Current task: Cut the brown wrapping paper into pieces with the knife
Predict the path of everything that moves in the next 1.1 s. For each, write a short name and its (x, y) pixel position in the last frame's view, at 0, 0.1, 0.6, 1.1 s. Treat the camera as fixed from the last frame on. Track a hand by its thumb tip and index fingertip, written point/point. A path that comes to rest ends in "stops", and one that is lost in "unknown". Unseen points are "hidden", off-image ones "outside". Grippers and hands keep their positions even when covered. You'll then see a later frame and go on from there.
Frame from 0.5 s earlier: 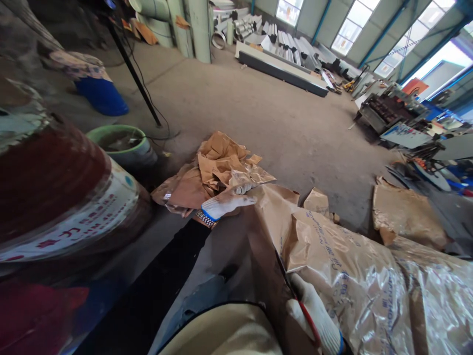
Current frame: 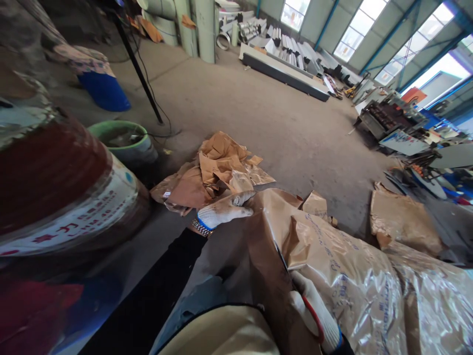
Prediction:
red-handled cutting tool: (297, 289) (297, 288) (297, 281) (299, 273)
right hand: (292, 295)/(274, 280) (293, 295)/(274, 278) (293, 292)/(276, 271) (294, 284)/(280, 255)

